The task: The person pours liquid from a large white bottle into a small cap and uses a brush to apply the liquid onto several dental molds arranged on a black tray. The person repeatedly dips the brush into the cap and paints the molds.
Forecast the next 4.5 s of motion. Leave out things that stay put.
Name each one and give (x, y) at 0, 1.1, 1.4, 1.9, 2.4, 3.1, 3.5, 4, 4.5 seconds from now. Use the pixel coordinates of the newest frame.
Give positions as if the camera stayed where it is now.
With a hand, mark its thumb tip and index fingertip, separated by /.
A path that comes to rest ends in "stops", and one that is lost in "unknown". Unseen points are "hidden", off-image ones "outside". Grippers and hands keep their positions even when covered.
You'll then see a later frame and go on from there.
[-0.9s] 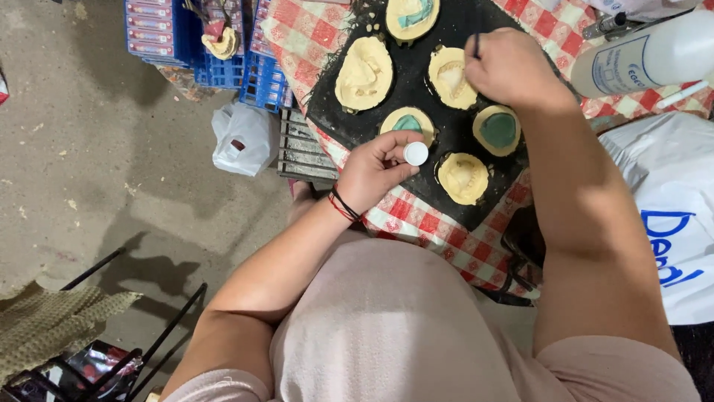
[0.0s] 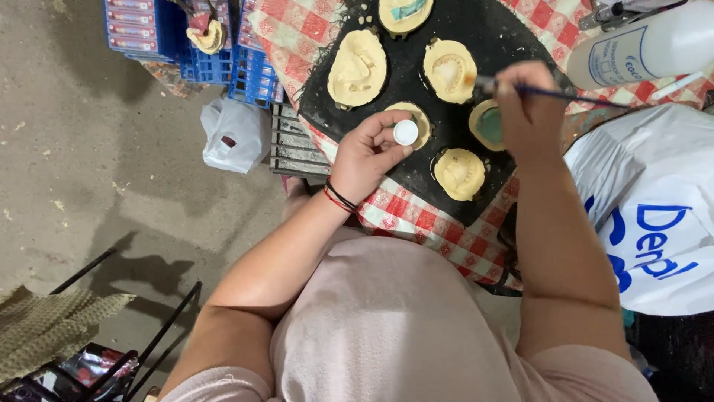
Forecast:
small white bottle cap: (406, 132) (413, 148) (415, 152) (416, 155) (418, 157) (419, 159) (417, 156) (414, 142) (404, 138)
blue-handled paintbrush: (540, 92) (484, 84) (487, 76) (485, 73) (490, 71) (490, 67) (489, 74) (482, 175) (518, 89)
left hand: (412, 149)/(409, 117) (416, 165)/(419, 132) (418, 168)/(422, 135) (419, 170)/(423, 140) (420, 172)/(425, 142) (423, 174)/(427, 143) (420, 172)/(424, 141) (420, 160)/(420, 124) (411, 156)/(406, 122)
right hand: (505, 81)/(496, 87) (474, 74)/(460, 70) (469, 71)/(459, 65) (465, 67)/(453, 64) (462, 71)/(449, 70) (460, 73)/(448, 75) (478, 79)/(456, 77) (451, 168)/(445, 159) (500, 81)/(486, 84)

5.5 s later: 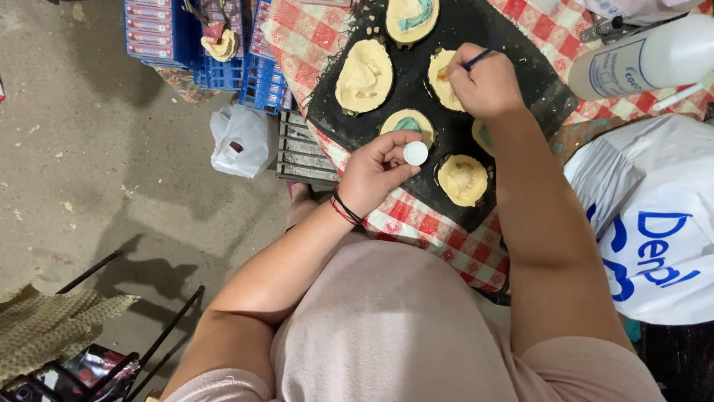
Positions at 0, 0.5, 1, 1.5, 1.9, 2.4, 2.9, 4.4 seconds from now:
blue-handled paintbrush: (470, 63) (494, 89) (503, 90) (486, 38) (497, 50) (532, 74) (484, 184) (475, 57)
right hand: (456, 66)/(450, 77) (476, 82)/(467, 89) (481, 78)/(473, 85) (469, 48)/(465, 59) (476, 54)/(474, 69) (490, 75)/(478, 82) (447, 170)/(443, 170) (463, 59)/(462, 64)

